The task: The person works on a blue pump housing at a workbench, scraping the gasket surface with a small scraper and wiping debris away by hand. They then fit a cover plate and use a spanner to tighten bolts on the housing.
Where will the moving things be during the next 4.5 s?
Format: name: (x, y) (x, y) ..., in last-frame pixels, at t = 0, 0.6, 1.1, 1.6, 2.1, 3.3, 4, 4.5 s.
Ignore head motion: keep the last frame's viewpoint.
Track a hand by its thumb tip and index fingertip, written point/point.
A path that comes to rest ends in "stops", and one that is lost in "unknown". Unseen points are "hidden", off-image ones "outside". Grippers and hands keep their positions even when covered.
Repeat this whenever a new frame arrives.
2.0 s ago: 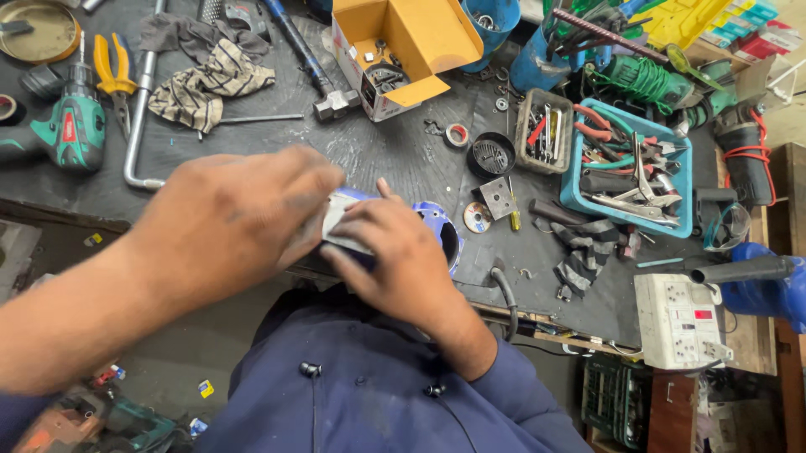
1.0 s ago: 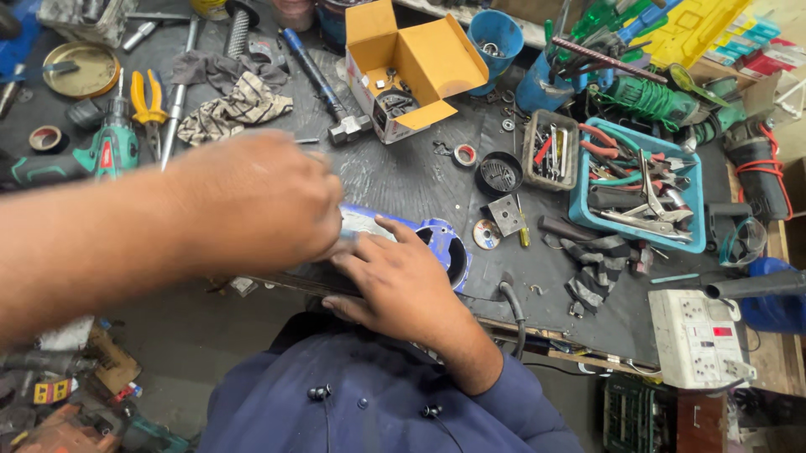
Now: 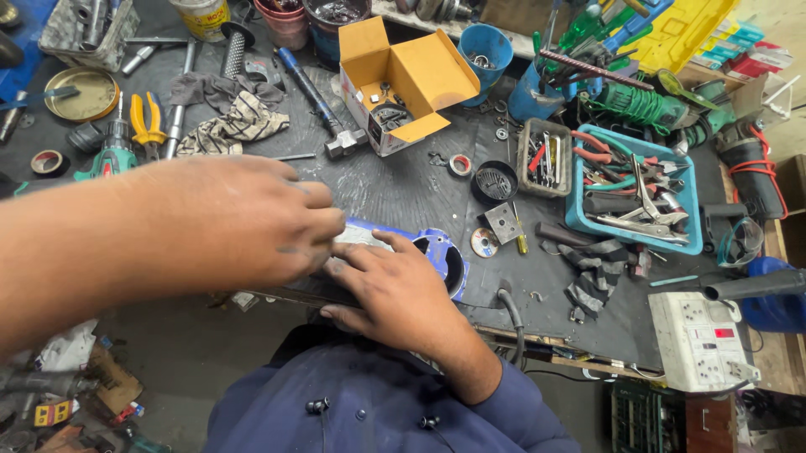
blue T-handle hex key: hidden hidden hidden (338, 241) hidden hidden (329, 268) (341, 265)
left hand: (275, 262)/(304, 247) (307, 261)/(386, 227) (298, 253)/(288, 237) (296, 249)/(297, 230) (298, 261)/(333, 247) (297, 255)/(321, 239) (281, 255)/(267, 243) (297, 259)/(289, 245)

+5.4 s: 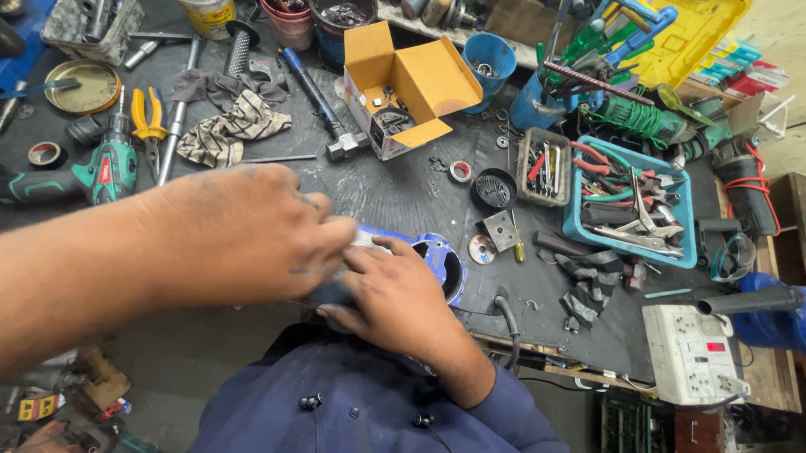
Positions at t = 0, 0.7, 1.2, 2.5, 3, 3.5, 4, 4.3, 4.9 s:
blue T-handle hex key: (331, 289) (372, 289) (386, 273) (511, 260) (408, 261) (268, 249) (276, 231) (268, 219) (252, 194)
left hand: (296, 266)/(297, 247) (358, 303)/(379, 278) (320, 273)/(330, 241) (356, 184)/(353, 170) (413, 163)/(415, 138) (279, 264)/(270, 236) (274, 239)/(274, 218) (298, 224)/(304, 198) (366, 269)/(362, 250)
right hand: (326, 315)/(337, 277) (329, 314)/(328, 278) (332, 298)/(323, 262) (421, 243)/(426, 244) (357, 285)/(360, 273) (395, 288)/(393, 273) (395, 291)/(423, 232) (399, 295)/(423, 237) (393, 320)/(418, 247)

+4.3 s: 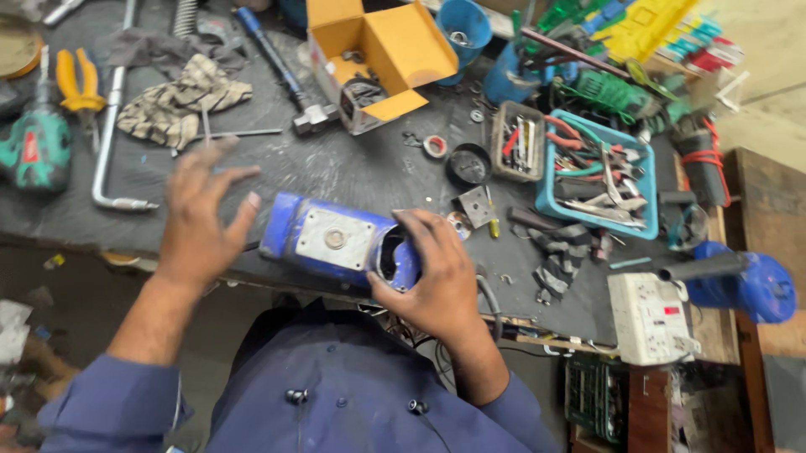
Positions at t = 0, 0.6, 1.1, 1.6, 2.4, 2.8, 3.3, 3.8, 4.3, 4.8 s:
blue T-handle hex key: (229, 198) (209, 172) stops
large silver open-ended spanner: hidden hidden hidden hidden hidden (659, 118) (314, 209) (214, 195) (279, 167) (223, 204)
left hand: (264, 204)/(270, 175) (340, 250)/(335, 230) (342, 233)/(333, 227) (340, 247)/(339, 225) (328, 261)/(339, 228) (325, 236)/(325, 200) (318, 221)/(342, 210) (233, 221)/(274, 190) (270, 184)/(322, 180) (235, 230)/(253, 204)
right hand: (376, 276)/(400, 215) (372, 301)/(396, 225) (509, 215)/(528, 197) (483, 222)/(535, 189) (632, 214)/(642, 208) (693, 150)/(700, 151) (338, 338)/(341, 305) (367, 259)/(406, 196) (371, 281)/(400, 213) (371, 269)/(398, 217)

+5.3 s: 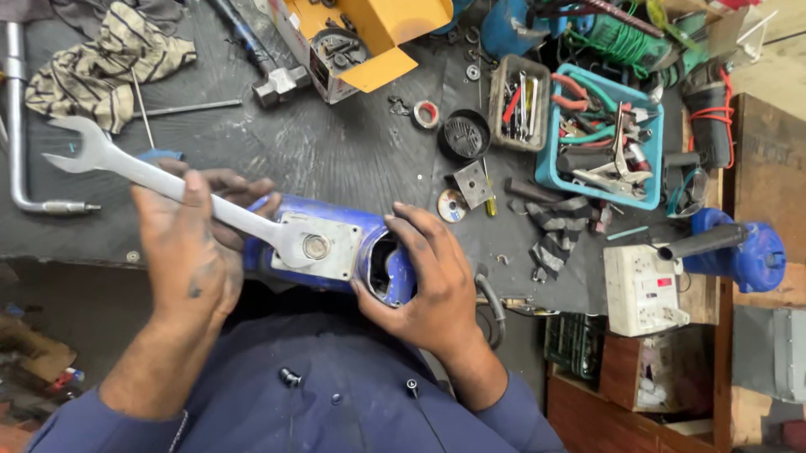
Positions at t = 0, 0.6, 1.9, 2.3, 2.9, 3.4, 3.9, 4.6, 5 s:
large silver open-ended spanner: (186, 193) (171, 233) (190, 215) (194, 227) (179, 232) (185, 230) (198, 240) (288, 310) (107, 250)
left hand: (193, 173)/(181, 165) (172, 216)/(157, 203) (202, 241)/(284, 212) (243, 252)/(252, 216) (201, 252)/(133, 232) (198, 248)/(143, 223) (228, 265)/(185, 244) (300, 308)/(274, 301) (134, 228)/(97, 191)
right hand: (362, 280)/(391, 219) (358, 273)/(389, 214) (359, 278)/(387, 216) (357, 277)/(395, 210) (366, 319)/(403, 217) (366, 314)/(404, 217) (364, 318)/(404, 219) (357, 290)/(422, 209) (363, 293)/(413, 203)

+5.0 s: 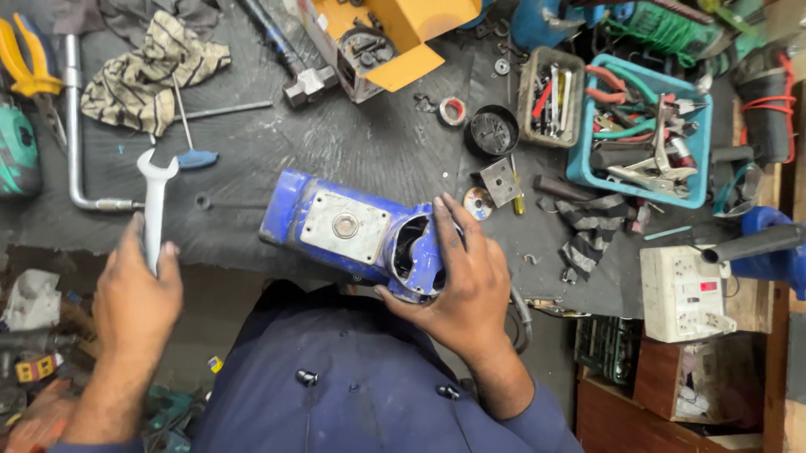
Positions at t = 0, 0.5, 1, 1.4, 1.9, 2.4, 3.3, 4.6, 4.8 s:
large silver open-ended spanner: (152, 245) (266, 197) (266, 197) (266, 197) (266, 197) (229, 240) (223, 206) (288, 141) (298, 135)
left hand: (176, 225)/(144, 190) (321, 253)/(335, 219) (340, 251)/(337, 227) (228, 216)/(222, 199) (260, 238)/(226, 214) (218, 265)/(194, 215) (215, 223)/(265, 180) (293, 152)/(283, 128) (304, 148)/(285, 126)
right hand: (388, 291)/(439, 202) (384, 294)/(435, 209) (380, 295)/(434, 214) stops

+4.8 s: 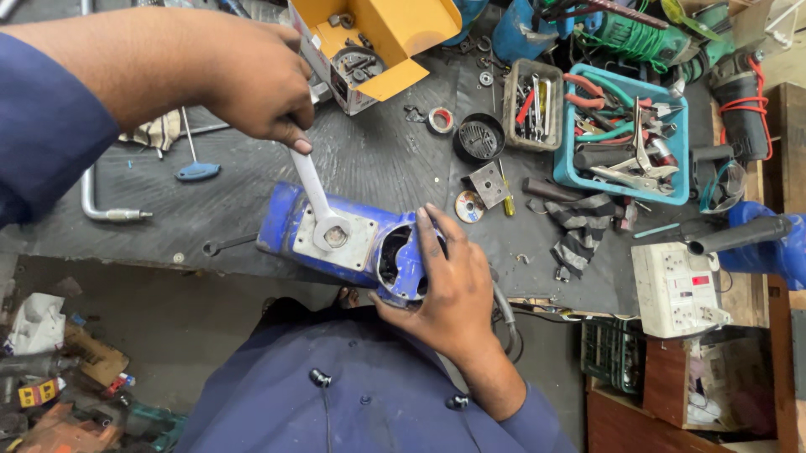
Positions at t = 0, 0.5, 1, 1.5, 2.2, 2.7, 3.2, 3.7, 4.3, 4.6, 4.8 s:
large silver open-ended spanner: (296, 145) (237, 187) (227, 281) (223, 193) stops
left hand: (301, 154)/(283, 135) (250, 197)/(231, 181) (223, 293)/(220, 308) (241, 248)/(235, 221) (353, 237)/(324, 228) (349, 246)/(326, 228) (345, 253)/(331, 226) (343, 256)/(315, 229) (351, 283)/(323, 228) (349, 284)/(323, 229) (347, 286)/(331, 221)
right hand: (381, 294)/(424, 211) (378, 291)/(422, 210) (382, 274)/(435, 193) (379, 290)/(434, 215) (380, 288)/(426, 210) stops

